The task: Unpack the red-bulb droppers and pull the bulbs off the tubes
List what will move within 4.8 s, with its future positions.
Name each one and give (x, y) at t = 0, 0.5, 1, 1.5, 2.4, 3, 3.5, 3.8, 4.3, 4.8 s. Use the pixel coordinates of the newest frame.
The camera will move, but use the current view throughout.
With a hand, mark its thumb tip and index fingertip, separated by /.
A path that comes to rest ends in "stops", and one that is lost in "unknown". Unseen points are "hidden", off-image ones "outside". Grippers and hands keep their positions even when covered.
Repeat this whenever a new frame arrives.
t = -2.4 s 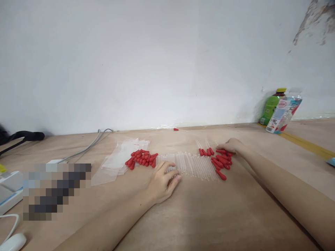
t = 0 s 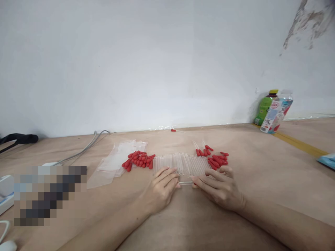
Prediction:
clear dropper tube: (185, 183) (186, 172) (186, 164) hidden hidden hidden hidden hidden hidden hidden
red rubber bulb: (198, 183) (225, 138) (220, 148) (224, 154) hidden hidden hidden hidden hidden hidden
clear dropper tube: (203, 142) (203, 142) (203, 142) (203, 142) (203, 142) (207, 141) (184, 178) (182, 183) (183, 187) (184, 189)
red rubber bulb: (209, 148) (209, 148) (209, 148) (209, 148) (209, 148) (212, 149) (195, 179) (195, 181) (195, 184) (195, 189)
right hand: (199, 183)/(194, 180) (224, 141)/(221, 137) (222, 146)/(223, 147) (222, 143)/(221, 148) (212, 147)/(216, 150) (207, 144)/(211, 149) (192, 178)/(187, 176) (188, 182)/(186, 182) (191, 189)/(186, 186) (196, 192)/(189, 189)

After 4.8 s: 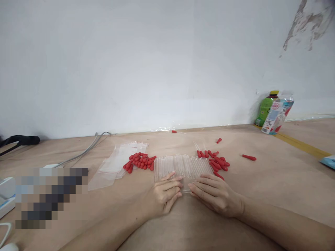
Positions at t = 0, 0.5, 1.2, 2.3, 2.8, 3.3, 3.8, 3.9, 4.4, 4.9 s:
clear dropper tube: (186, 190) (177, 177) (194, 166) hidden hidden hidden hidden hidden hidden hidden
red rubber bulb: (197, 190) (210, 164) (221, 153) hidden hidden hidden hidden hidden hidden hidden
clear dropper tube: (203, 146) (203, 146) (203, 146) (201, 135) (191, 181) (189, 189) (177, 178) (177, 171) (197, 165) hidden
red rubber bulb: (206, 154) (206, 154) (206, 154) (205, 145) (203, 163) (200, 189) (211, 164) (218, 148) (225, 147) (224, 153)
left hand: (179, 194)/(184, 194) (170, 181)/(175, 179) (198, 173)/(200, 172) (185, 182)/(189, 174) (189, 188)/(193, 182) (183, 193)/(189, 190) (167, 180)/(173, 176) (166, 176)/(174, 169) (194, 167)/(198, 168) (197, 180)/(198, 167)
right hand: (198, 194)/(190, 190) (212, 166)/(206, 164) (221, 151)/(223, 155) (201, 138)/(202, 143) (197, 185)/(194, 183) (198, 189)/(195, 187) (212, 165)/(208, 163) (218, 150)/(213, 149) (225, 150)/(226, 149) (226, 149)/(226, 153)

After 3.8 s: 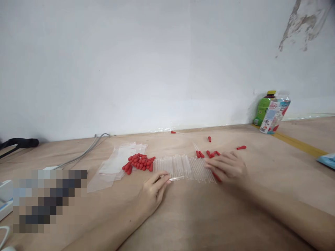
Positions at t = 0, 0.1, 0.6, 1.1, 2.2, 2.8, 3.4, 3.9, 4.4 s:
clear dropper tube: (175, 179) (175, 173) (195, 166) hidden hidden hidden hidden hidden hidden
red rubber bulb: (208, 165) (215, 149) (223, 148) (222, 154) hidden hidden hidden hidden hidden
clear dropper tube: (197, 146) (197, 146) (197, 146) (197, 146) (196, 144) (180, 182) (185, 191) (185, 193) (185, 159)
red rubber bulb: (202, 154) (202, 154) (202, 154) (202, 154) (203, 150) (189, 183) (193, 188) (196, 193) (229, 144)
left hand: (166, 182)/(172, 177) (165, 177)/(172, 170) (192, 168)/(197, 169) (196, 180)/(196, 168) (176, 185)/(181, 180) (178, 180)/(182, 177) (182, 196)/(187, 194) (177, 194)/(183, 192) (184, 162)/(190, 156)
right hand: (209, 165)/(206, 163) (216, 150)/(211, 149) (224, 150)/(225, 150) (224, 149)/(224, 154) (199, 146)/(202, 146) (185, 177)/(190, 183) (192, 196)/(187, 191) (204, 198)/(193, 194) (231, 146)/(229, 142)

